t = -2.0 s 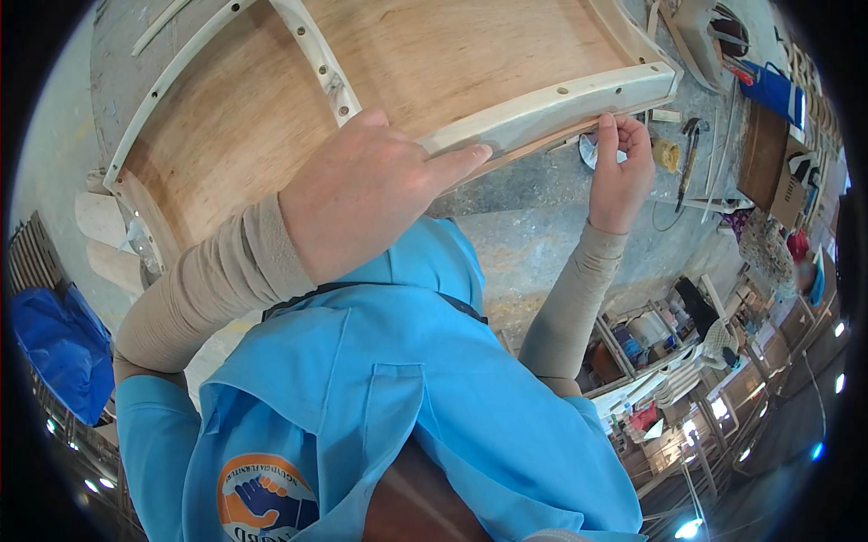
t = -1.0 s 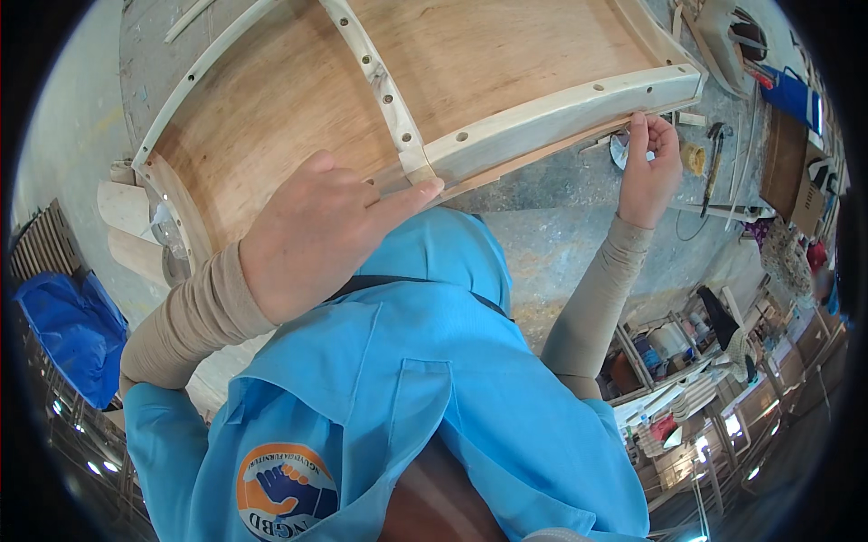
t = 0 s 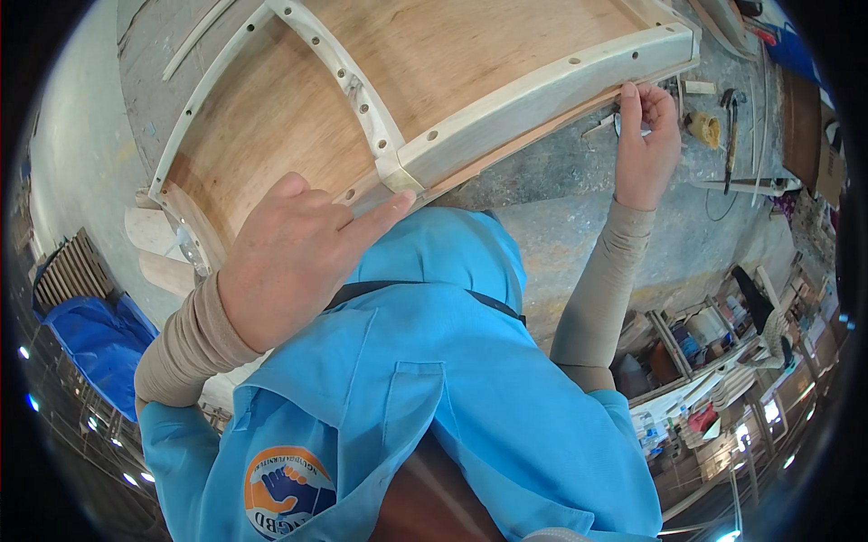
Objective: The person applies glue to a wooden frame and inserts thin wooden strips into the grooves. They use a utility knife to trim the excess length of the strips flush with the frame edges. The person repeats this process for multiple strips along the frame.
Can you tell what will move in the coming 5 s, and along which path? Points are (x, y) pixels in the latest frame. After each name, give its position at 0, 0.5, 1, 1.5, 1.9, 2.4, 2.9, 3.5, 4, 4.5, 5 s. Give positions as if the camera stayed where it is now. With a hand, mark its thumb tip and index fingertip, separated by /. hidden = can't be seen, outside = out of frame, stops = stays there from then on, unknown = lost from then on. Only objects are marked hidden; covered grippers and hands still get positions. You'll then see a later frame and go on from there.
utility knife with dark handle: (380, 205) (559, 102) (620, 76) (625, 81) hidden hidden hidden (530, 112) (484, 136) (470, 142) (465, 140)
long thin wooden strip: (538, 133) (558, 115) (606, 90) (620, 94) (620, 102) (615, 100) (588, 108) (562, 119) (556, 119) (559, 113) (547, 110)
left hand: (349, 241)/(402, 197) (529, 118)/(579, 85) (592, 94)/(622, 73) (596, 92)/(611, 79) (595, 99)/(612, 80) (583, 106)/(603, 85) (551, 106)/(572, 95) (492, 145)/(538, 112) (442, 173)/(494, 139) (425, 180)/(478, 143) (414, 184)/(471, 147)

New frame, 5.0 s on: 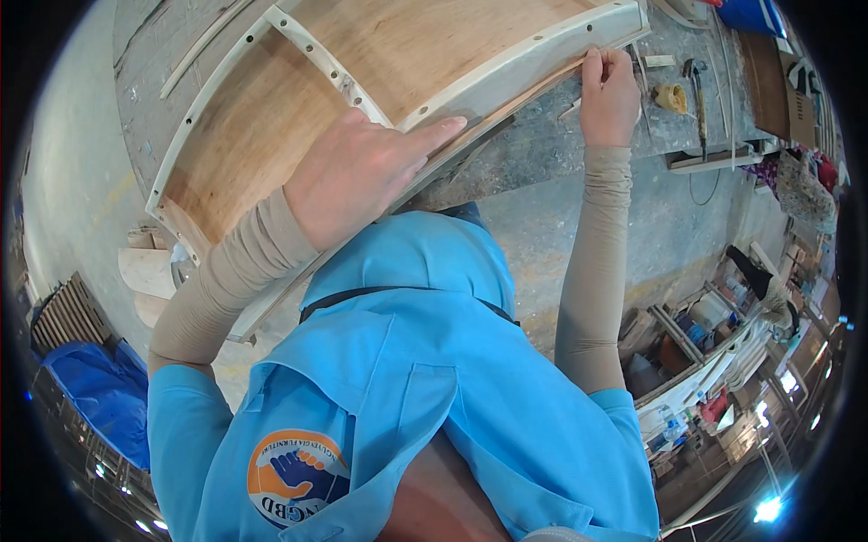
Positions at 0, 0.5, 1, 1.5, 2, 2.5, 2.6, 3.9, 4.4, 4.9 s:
utility knife with dark handle: (452, 119) (397, 162) (389, 170) (388, 183) (310, 189) (326, 175) (338, 185) (327, 167) stops
long thin wooden strip: (522, 99) (524, 99) (522, 96) (528, 80) (539, 86) (541, 93) (537, 94) stops
left hand: (409, 166)/(459, 123) (365, 200)/(416, 155) (356, 209)/(406, 165) (355, 223)/(393, 181) (304, 223)/(303, 170) (333, 205)/(312, 164) (348, 211)/(320, 172) (339, 186)/(309, 161) stops
right hand: (588, 49)/(593, 58) (591, 48)/(595, 57) (590, 45)/(595, 56) (587, 50)/(602, 48) (440, 157)/(440, 143) (425, 150)/(428, 142) stops

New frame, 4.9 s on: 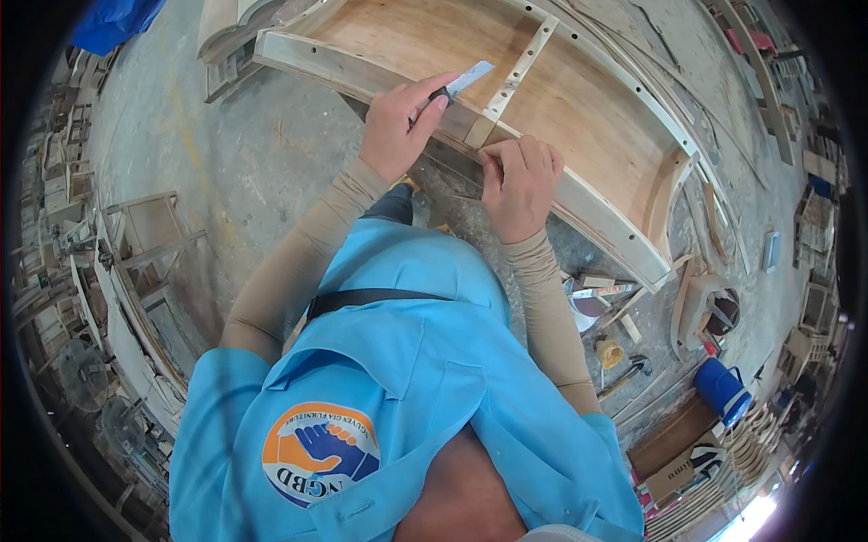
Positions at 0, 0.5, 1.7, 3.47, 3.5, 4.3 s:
long thin wooden strip: (566, 220) (572, 222) (578, 223) (595, 227) stops
short wooden strip offcut: hidden hidden (497, 154) (542, 142) (540, 144) (522, 161)
left hand: (442, 101)/(454, 76) (444, 99)/(456, 74) (444, 101)/(456, 76) (436, 118)/(458, 89) stops
right hand: (485, 158)/(492, 156) (492, 159)/(500, 152) (504, 166)/(514, 166) (533, 159)/(539, 164) (533, 161)/(539, 166) (534, 186)/(545, 186)

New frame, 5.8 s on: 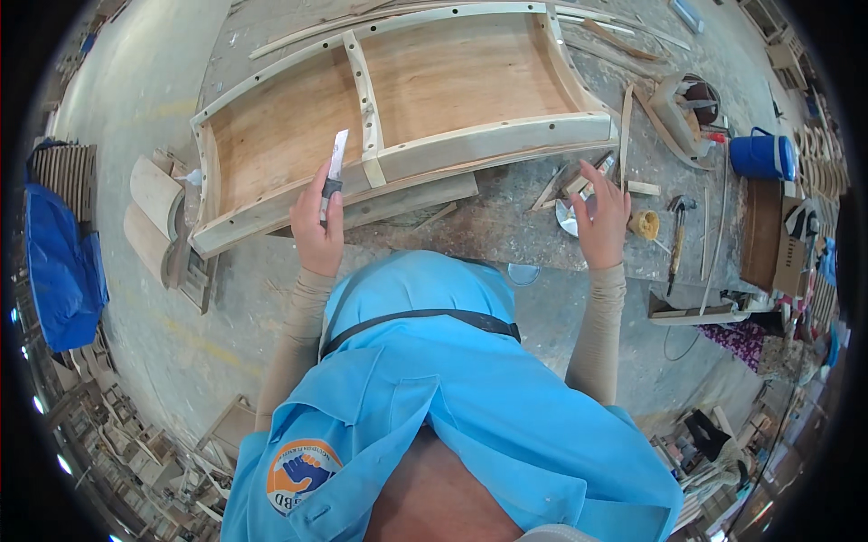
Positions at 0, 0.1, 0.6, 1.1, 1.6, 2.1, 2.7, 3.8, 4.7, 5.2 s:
utility knife with dark handle: (335, 172) (333, 173) (421, 155) (477, 152) (511, 143) (514, 143) (500, 121) (516, 91) (511, 94) (517, 98)
long thin wooden strip: (509, 157) (509, 157) (509, 157) (525, 152) (514, 144) (516, 139) (521, 144) (521, 156) (502, 155) (504, 155)
left hand: (333, 194)/(326, 162) (328, 194)/(322, 162) (409, 185)/(415, 137) (460, 171)/(485, 137) (482, 164)/(515, 139) (487, 164)/(516, 138) (481, 149)/(512, 127) (513, 146)/(516, 112) (503, 145)/(501, 115) (510, 145)/(498, 119)
right hand: (572, 198)/(584, 163) (562, 203)/(581, 163) (535, 185)/(575, 140) (533, 190)/(549, 147) (555, 167)/(559, 155) (554, 168)/(559, 158) (548, 162)/(557, 155) (539, 149)/(553, 150) (523, 143)/(530, 147) (517, 139)/(526, 145)

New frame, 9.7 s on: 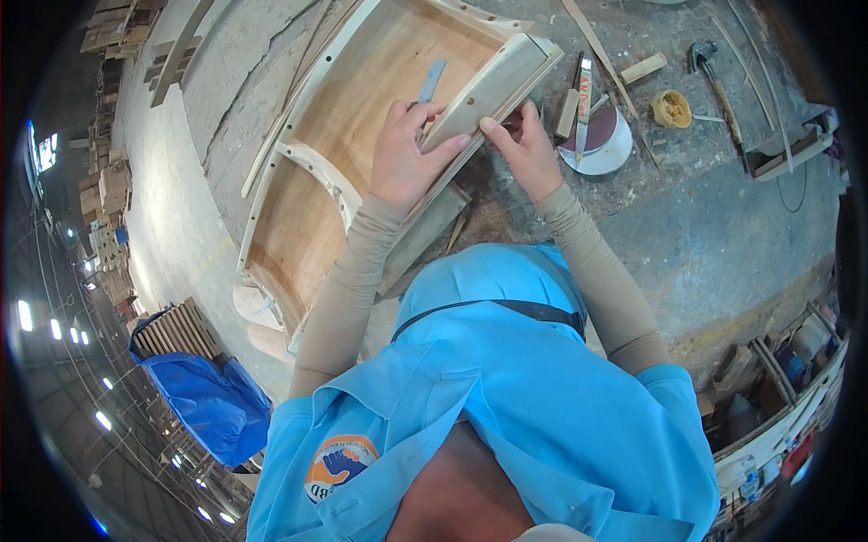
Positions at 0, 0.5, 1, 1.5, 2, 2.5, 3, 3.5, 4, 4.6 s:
utility knife with dark handle: (429, 88) (417, 106) (424, 108) (416, 100) (462, 143) (469, 128) (470, 126) (474, 126) (469, 131) (465, 136)
long thin wooden strip: (461, 157) (471, 150) (477, 156) (471, 165) (482, 164) (512, 135) (514, 130) (524, 123) (517, 124) (515, 126)
left hand: (465, 143)/(447, 112) (457, 160)/(434, 121) (463, 168)/(437, 125) (441, 153)/(424, 117) (449, 183)/(463, 139) (464, 174)/(475, 123) (458, 171)/(479, 127) (462, 168)/(483, 128) (457, 173)/(478, 132) (455, 174)/(475, 133)
right hand: (481, 121)/(495, 106) (491, 120)/(502, 110) (490, 132)/(504, 115) (492, 133)/(503, 119) (497, 136)/(505, 126) (504, 138)/(506, 130) (502, 136)/(504, 130) stops

